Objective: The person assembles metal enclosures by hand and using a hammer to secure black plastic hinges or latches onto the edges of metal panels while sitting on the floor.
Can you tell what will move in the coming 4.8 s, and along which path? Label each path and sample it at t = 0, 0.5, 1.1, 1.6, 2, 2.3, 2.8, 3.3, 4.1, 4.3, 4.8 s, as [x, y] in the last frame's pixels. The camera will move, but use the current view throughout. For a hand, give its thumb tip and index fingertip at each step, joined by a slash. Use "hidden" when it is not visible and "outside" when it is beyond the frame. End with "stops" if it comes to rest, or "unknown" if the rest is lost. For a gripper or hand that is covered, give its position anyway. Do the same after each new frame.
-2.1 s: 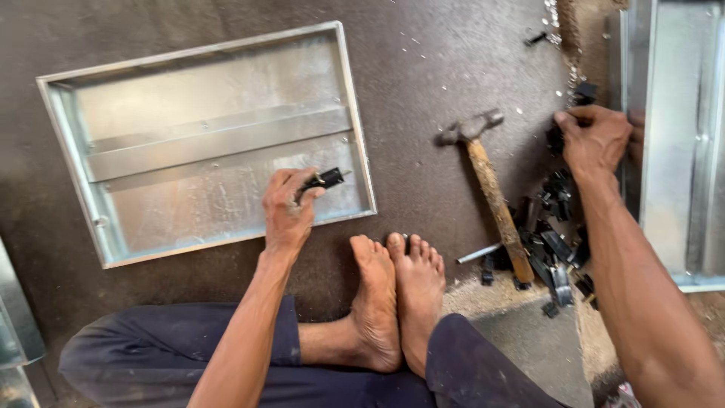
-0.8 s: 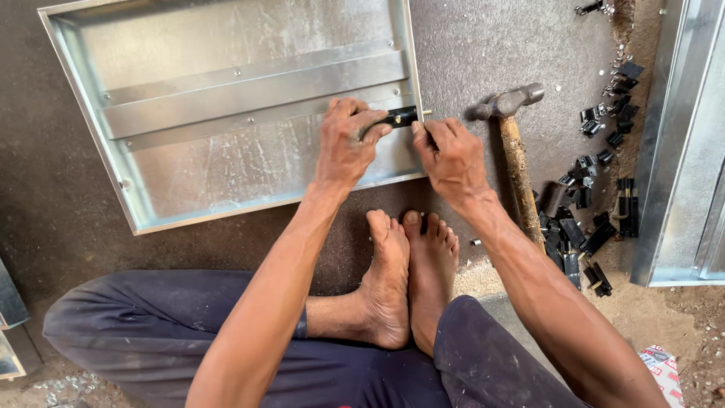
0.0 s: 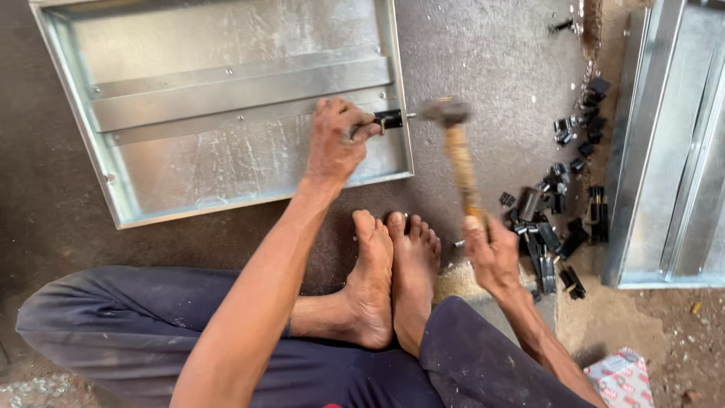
wooden-handled hammer: [462, 172] [431, 162] [564, 187] [544, 207] [505, 214] [480, 206] [510, 169] [528, 189] [556, 212] [498, 202] [627, 130]
thin silver metal punch: [460, 244] hidden hidden [494, 198] [386, 99] [394, 99] [400, 102] [397, 110] [489, 221] stops
thick dark cylindrical punch: [529, 204] [529, 204] [529, 204] [529, 204] [529, 204] [529, 204] [529, 204] [529, 204] [442, 123] [365, 80] [386, 95]
left hand: [381, 129]/[372, 125] [381, 128]/[376, 122] [446, 241]/[459, 236] [470, 212]/[482, 189] [389, 102]/[396, 94] [392, 107]/[400, 94] [390, 112]/[400, 99] [388, 123]/[393, 117] [440, 136]/[436, 114] [373, 94]/[371, 83] [373, 102]/[385, 82]
right hand: [470, 223]/[468, 234] [449, 199]/[450, 215] [546, 243]/[526, 263] [530, 258]/[515, 276] [508, 260]/[498, 279] [488, 248]/[485, 275] [501, 212]/[492, 229] [523, 230]/[515, 252] [538, 267]/[523, 281] [500, 250]/[489, 271] [571, 232]/[536, 232]

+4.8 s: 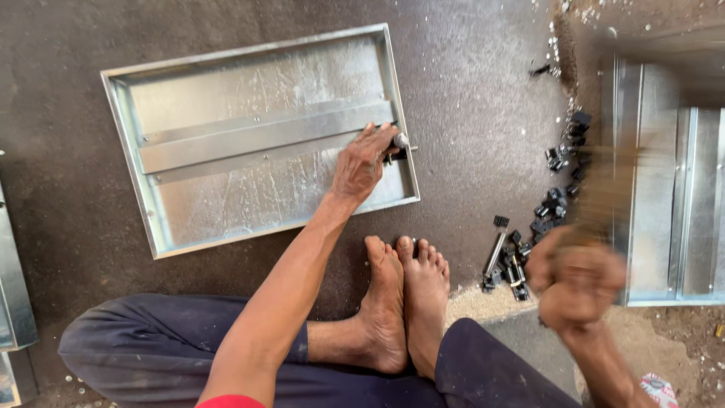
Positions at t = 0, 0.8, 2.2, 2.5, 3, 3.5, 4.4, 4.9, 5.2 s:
galvanized metal tray panel: [264, 137] [264, 137] [264, 137] [264, 137] [224, 115] [265, 105] [279, 124] stops
wooden-handled hammer: [612, 176] [452, 218] [556, 253] [556, 253] [556, 253] [521, 237] [449, 201] [450, 195] [435, 196]
black latch with brass bolt: [395, 155] [395, 155] [395, 155] [395, 155] [395, 64] [413, 79] [396, 138] stops
thick dark cylindrical punch: [400, 142] [382, 146] hidden hidden hidden [484, 249] stops
left hand: [386, 146]/[397, 130] [385, 142]/[386, 130] [385, 166]/[362, 168] [364, 219]/[349, 205] [323, 132]/[313, 137] [355, 165]/[338, 153] [369, 206]/[361, 196] [370, 205]/[363, 193] [376, 206]/[361, 198]
right hand: [574, 261]/[543, 262] [470, 258]/[471, 260] [443, 200]/[432, 189] [452, 205]/[448, 197] [370, 145]/[380, 114] [519, 267]/[545, 256] [461, 241]/[462, 250] [466, 236]/[466, 260] [455, 232]/[459, 252]

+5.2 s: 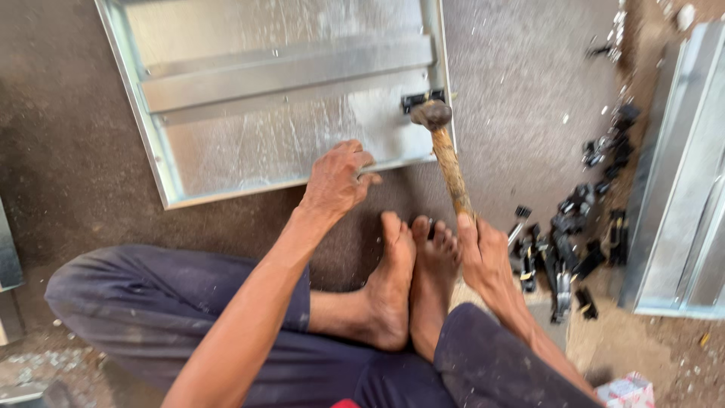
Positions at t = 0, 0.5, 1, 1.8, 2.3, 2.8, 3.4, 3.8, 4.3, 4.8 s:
galvanized metal tray panel: [287, 74] [285, 78] [285, 78] [285, 78] outside [244, 23] [352, 86] stops
wooden-handled hammer: [452, 176] [477, 170] [530, 139] [499, 165] [550, 155] stops
black latch with brass bolt: [421, 101] [421, 101] [421, 101] [421, 101] [301, 54] outside [181, 62] stops
black latch with brass bolt: hidden hidden hidden hidden hidden hidden hidden hidden [370, 74] [413, 73]
left hand: [385, 178]/[370, 168] [397, 97]/[380, 85] [388, 88]/[388, 75] [384, 95]/[357, 70] outside [360, 146]/[338, 122] [446, 181]/[442, 180] [472, 144]/[488, 142] [368, 84]/[365, 63] [400, 76]/[406, 66]
right hand: [467, 217]/[466, 239] [480, 217]/[470, 242] [517, 206]/[494, 216] [507, 209]/[522, 199] [414, 101]/[442, 47] [461, 166]/[469, 149] [580, 217]/[600, 181] [567, 195]/[569, 185] [619, 56]/[620, 49] [624, 39]/[622, 38]

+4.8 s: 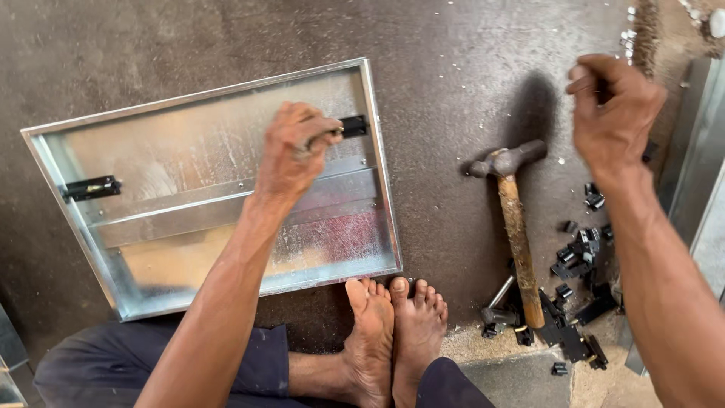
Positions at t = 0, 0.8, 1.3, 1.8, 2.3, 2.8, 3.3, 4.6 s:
wooden-handled hammer: [517, 238] [517, 238] [517, 238] [524, 239] [452, 190] [457, 172] [584, 168] [507, 235]
black latch with brass bolt: [349, 127] [357, 122] [376, 124] [370, 132] [369, 139] [376, 141] [323, 104] [323, 104]
thin silver metal punch: [501, 292] [501, 292] [501, 292] [501, 292] [501, 292] [501, 292] hidden [334, 71]
left hand: [332, 135]/[335, 125] [362, 136]/[357, 119] [374, 132]/[367, 116] [381, 131]/[364, 130] [381, 135]/[367, 133] [373, 133]/[368, 129] [470, 286]/[473, 280] [351, 80]/[350, 72]
right hand: [585, 68]/[584, 66] [402, 123]/[408, 113] [401, 139]/[415, 134] [520, 276]/[546, 285] [465, 247]/[466, 253] [474, 226]/[472, 250] [568, 237]/[548, 259] [509, 289]/[501, 312]

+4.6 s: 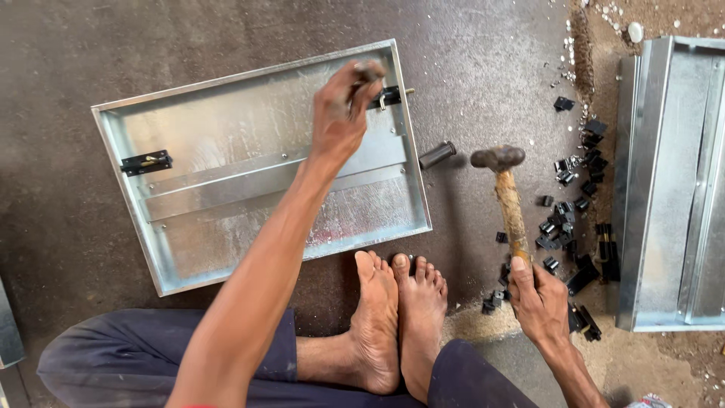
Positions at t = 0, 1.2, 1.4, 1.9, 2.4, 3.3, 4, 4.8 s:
wooden-handled hammer: [512, 215] [496, 176] [493, 183] [443, 3] [494, 131] [577, 96] [489, 256] [489, 256]
black latch with brass bolt: [385, 97] [385, 97] [385, 97] [385, 97] [385, 97] [385, 97] [366, 86] [384, 110]
thin silver metal punch: [365, 73] [466, 159] [424, 65] outside stops
thick dark cylindrical punch: [436, 155] [429, 168] [427, 170] [435, 187] [370, 57] [367, 38] [464, 187] [492, 281]
left hand: [381, 79]/[381, 71] [433, 165]/[433, 157] [427, 160]/[420, 158] [412, 211]/[413, 205] [370, 71]/[373, 46] [364, 62]/[369, 35] [363, 108]/[351, 90] [357, 153]/[351, 125]
right hand: [517, 263]/[511, 289] [505, 218]/[509, 238] [502, 229]/[505, 249] [466, 46]/[467, 84] [500, 169]/[496, 200] [543, 145]/[511, 159] [517, 208]/[515, 225] [531, 147]/[533, 141]

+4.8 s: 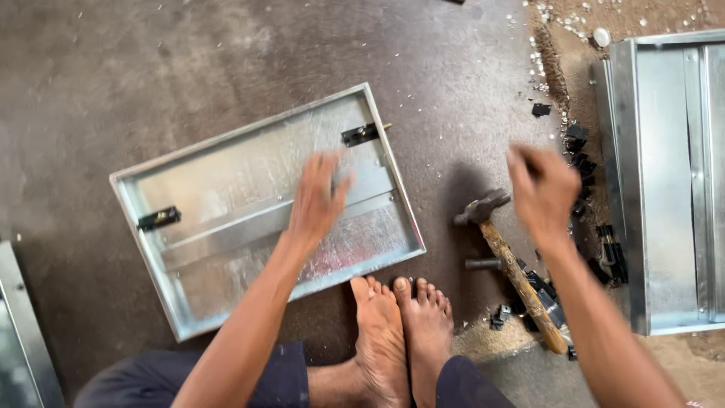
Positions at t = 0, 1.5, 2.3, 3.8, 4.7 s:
galvanized metal tray panel: [270, 213] [282, 225] [311, 217] [301, 209] [236, 223]
wooden-handled hammer: [513, 272] [535, 258] [449, 195] [429, 211] [379, 246]
black latch with brass bolt: [159, 219] [159, 219] [159, 219] [159, 219] [78, 268]
black latch with brass bolt: [360, 135] [360, 135] [360, 135] [360, 135] [297, 147]
left hand: [347, 179]/[339, 156] [348, 285]/[344, 282] [382, 140]/[352, 94] [366, 134]/[335, 80] [328, 307]/[342, 319]
right hand: [513, 153]/[514, 148] [537, 293]/[562, 293] [458, 241]/[466, 267] [455, 255]/[466, 279] [348, 279]/[354, 258]

